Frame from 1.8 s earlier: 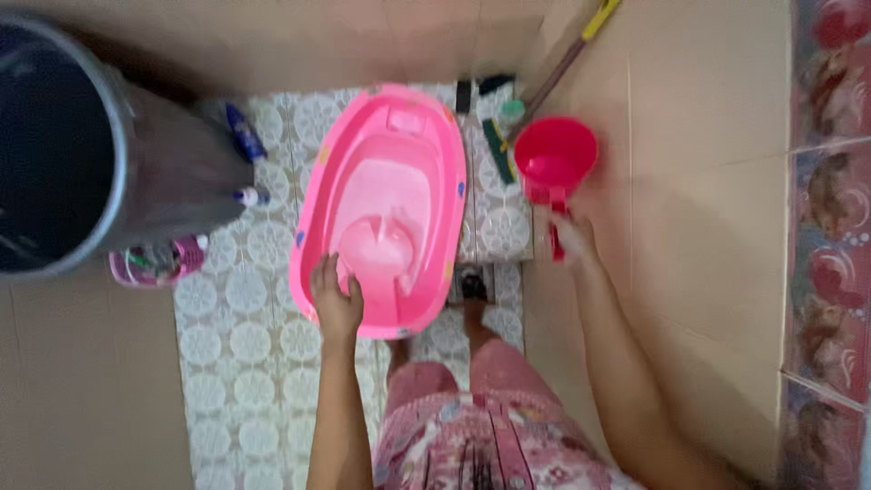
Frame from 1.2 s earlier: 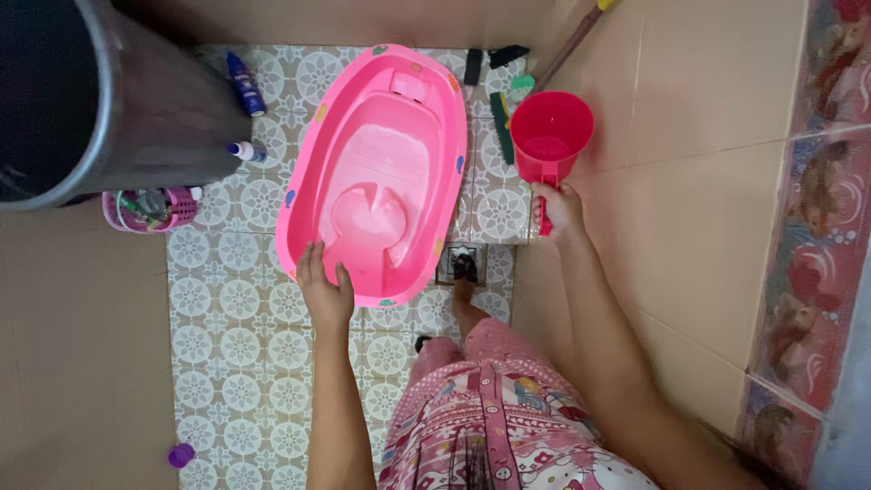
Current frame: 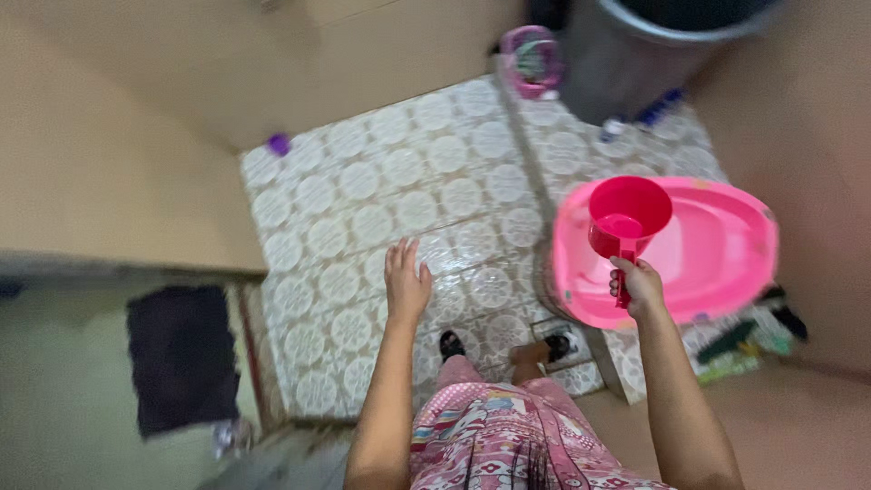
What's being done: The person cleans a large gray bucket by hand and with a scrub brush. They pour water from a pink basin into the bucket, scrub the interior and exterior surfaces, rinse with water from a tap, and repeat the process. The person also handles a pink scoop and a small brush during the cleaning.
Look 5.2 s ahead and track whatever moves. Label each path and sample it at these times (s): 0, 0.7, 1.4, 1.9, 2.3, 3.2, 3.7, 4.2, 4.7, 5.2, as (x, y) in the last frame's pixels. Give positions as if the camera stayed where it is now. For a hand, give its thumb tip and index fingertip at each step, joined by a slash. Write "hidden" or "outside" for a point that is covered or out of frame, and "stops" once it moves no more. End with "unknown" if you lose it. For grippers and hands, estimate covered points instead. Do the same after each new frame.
pink water scoop: (627, 220) (429, 209) (673, 252) (765, 314) (721, 343) (731, 254) (754, 335) (728, 370) (637, 372) (579, 333)
pink baby bathtub: (670, 252) (670, 252) (670, 252) (670, 252) (653, 248) (641, 196) (663, 245) (683, 275) stops
left hand: (424, 266)/(415, 241) (318, 365)/(297, 351) (471, 265)/(468, 238) (578, 252)/(562, 224) (565, 253)/(545, 221) (544, 233)/(542, 233) (561, 281)/(553, 278) (575, 306)/(566, 291) (566, 220)/(586, 196) (468, 184)/(489, 164)
right hand: (613, 260)/(618, 262) (446, 245)/(450, 244) (648, 283)/(652, 287) (716, 331)/(724, 337) (651, 334)/(670, 344) (663, 245)/(692, 263) (682, 317)/(708, 333) (656, 366)/(682, 372) (578, 349)/(587, 357) (514, 333)/(525, 335)

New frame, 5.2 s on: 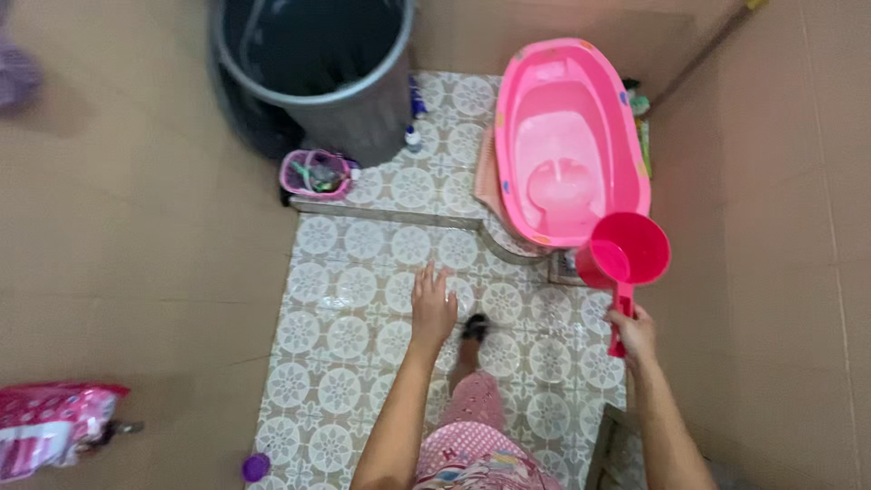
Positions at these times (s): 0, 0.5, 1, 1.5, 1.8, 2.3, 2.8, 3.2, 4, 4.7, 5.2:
pink water scoop: (625, 255) (544, 253) (462, 231) (555, 295) (607, 327) (703, 378) (647, 374) (610, 373) outside outside outside
gray paneled door: (616, 452) (616, 452) (616, 452) (616, 452) outside outside outside outside outside stops
small black scrub brush with yellow bristles: hidden hidden hidden hidden hidden hidden (619, 429) (619, 429) (619, 429) (613, 424) (597, 406)
left hand: (451, 293)/(442, 266) (338, 286)/(338, 263) (414, 262)/(414, 273) (525, 314)/(515, 319) (579, 333)/(575, 345) (668, 377)/(659, 385) (615, 365)/(607, 374) (579, 359)/(569, 371) (563, 453)/(564, 443) (589, 415)/(611, 425) (583, 399)/(598, 396)
right hand: (604, 311)/(608, 301) (520, 297)/(521, 293) (432, 295)/(442, 291) (542, 371)/(547, 366) outside outside outside outside outside (544, 470)/(539, 471) (549, 468)/(544, 471)

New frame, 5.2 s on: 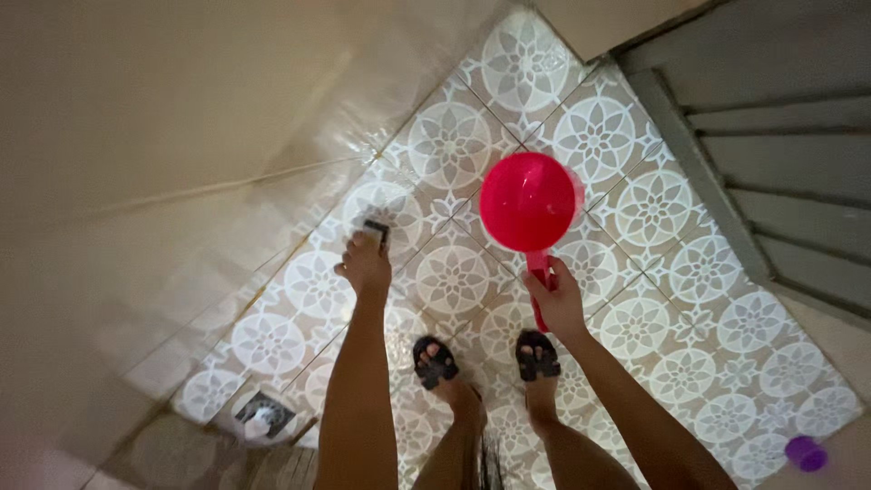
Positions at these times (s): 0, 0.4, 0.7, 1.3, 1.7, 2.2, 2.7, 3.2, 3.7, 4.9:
pink water scoop: (529, 206) (497, 322) outside outside outside outside outside outside outside hidden
small black scrub brush with yellow bristles: (372, 237) (306, 447) outside outside outside outside outside outside outside outside
left hand: (384, 249)/(358, 237) (342, 426)/(300, 431) outside outside outside outside outside outside outside outside
right hand: (528, 276)/(534, 265) (531, 421)/(535, 396) outside outside outside outside outside outside outside unknown

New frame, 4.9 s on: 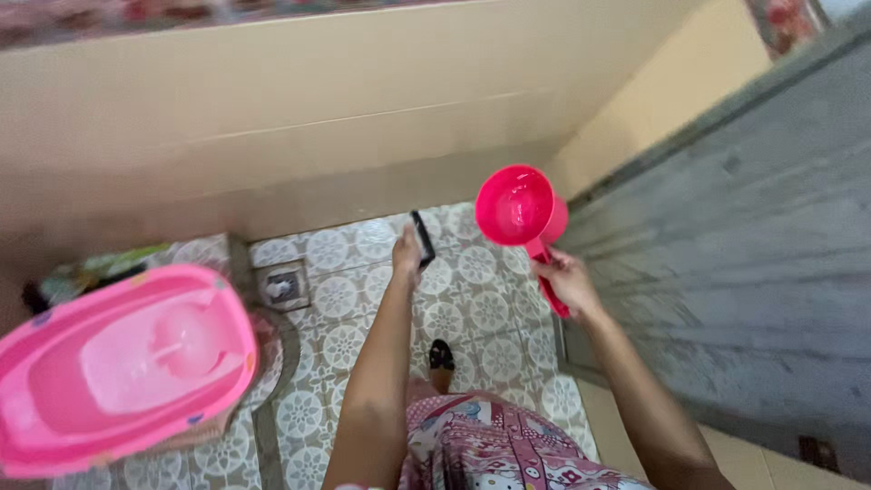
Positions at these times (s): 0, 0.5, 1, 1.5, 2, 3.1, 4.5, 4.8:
pink water scoop: (521, 211) (598, 151) (619, 129) (621, 132) (631, 110) (646, 139) outside outside
small black scrub brush with yellow bristles: (422, 240) (517, 176) (536, 180) (542, 181) (548, 173) (434, 229) outside outside
left hand: (404, 223)/(418, 234) (521, 169)/(521, 172) (538, 163)/(539, 171) (539, 155)/(542, 166) (554, 160)/(553, 164) (437, 211)/(438, 215) outside outside
right hand: (532, 263)/(531, 262) (589, 205)/(601, 189) (604, 178)/(619, 165) (607, 180)/(623, 169) (612, 166)/(627, 152) (623, 212)/(639, 191) outside outside

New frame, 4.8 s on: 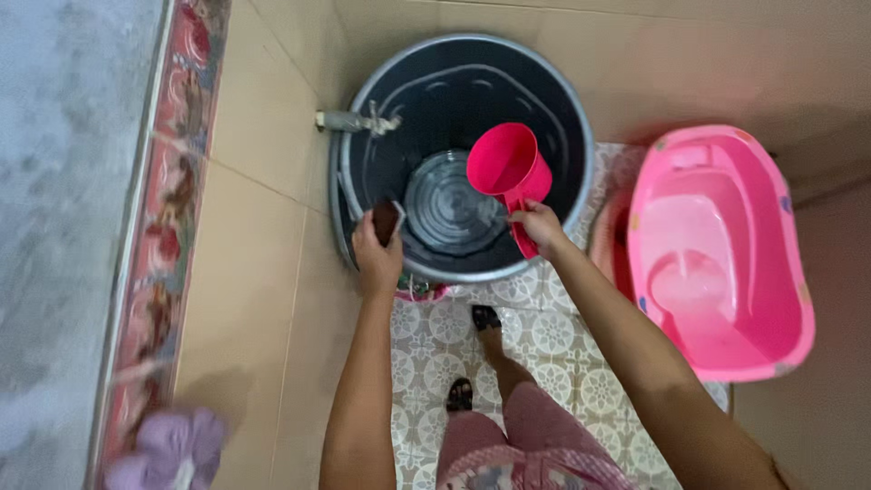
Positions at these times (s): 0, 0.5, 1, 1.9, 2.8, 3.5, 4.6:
pink water scoop: (509, 166) (494, 199) (476, 172) (460, 176) outside outside outside
small black scrub brush with yellow bristles: (386, 220) (401, 201) (399, 202) (392, 215) (611, 470) outside (624, 475)
left hand: (397, 230)/(369, 208) (390, 223)/(386, 188) (388, 222)/(385, 186) (406, 223)/(380, 204) (627, 455)/(622, 459) outside outside/(620, 457)
right hand: (509, 218)/(508, 211) (471, 206)/(472, 209) (449, 200)/(452, 200) (501, 217)/(492, 207) outside outside outside

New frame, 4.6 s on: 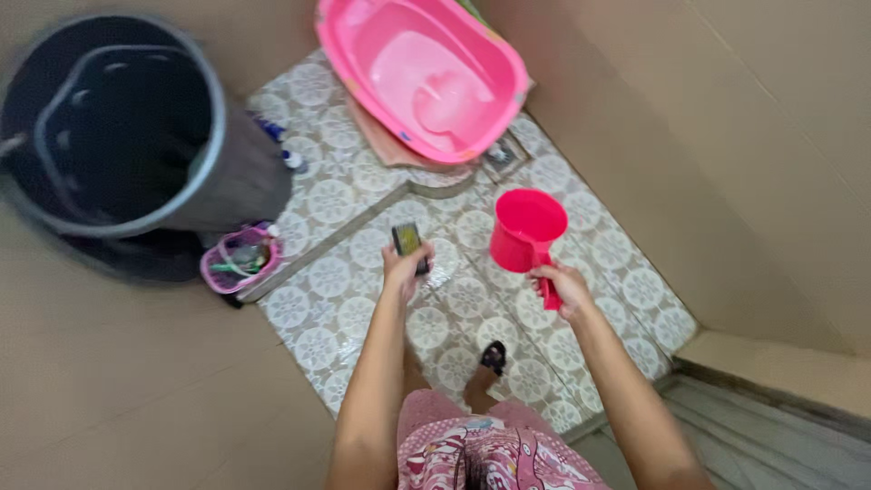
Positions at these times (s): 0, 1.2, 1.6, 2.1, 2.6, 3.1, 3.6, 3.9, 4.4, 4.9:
pink water scoop: (528, 233) (438, 120) (422, 111) (422, 111) (422, 111) hidden hidden hidden hidden hidden
small black scrub brush with yellow bristles: (410, 246) (338, 145) (308, 110) (194, 123) (231, 151) (271, 146) (249, 150) (230, 148) (224, 150) (217, 152)
left hand: (430, 246)/(407, 239) (347, 145)/(332, 147) (312, 111)/(299, 117) (153, 158)/(128, 155) (127, 164)/(107, 135) (125, 134)/(114, 98) (124, 136)/(120, 105) (122, 135)/(120, 110) (126, 140)/(123, 116) (134, 143)/(131, 120)
right hand: (536, 269)/(534, 270) (434, 93)/(432, 93) (329, 88)/(322, 103) (195, 104)/(191, 127) (220, 146)/(229, 147) (263, 154)/(271, 140) (243, 155)/(245, 143) (223, 152)/(237, 148) (194, 143)/(205, 133) (203, 151)/(203, 144)

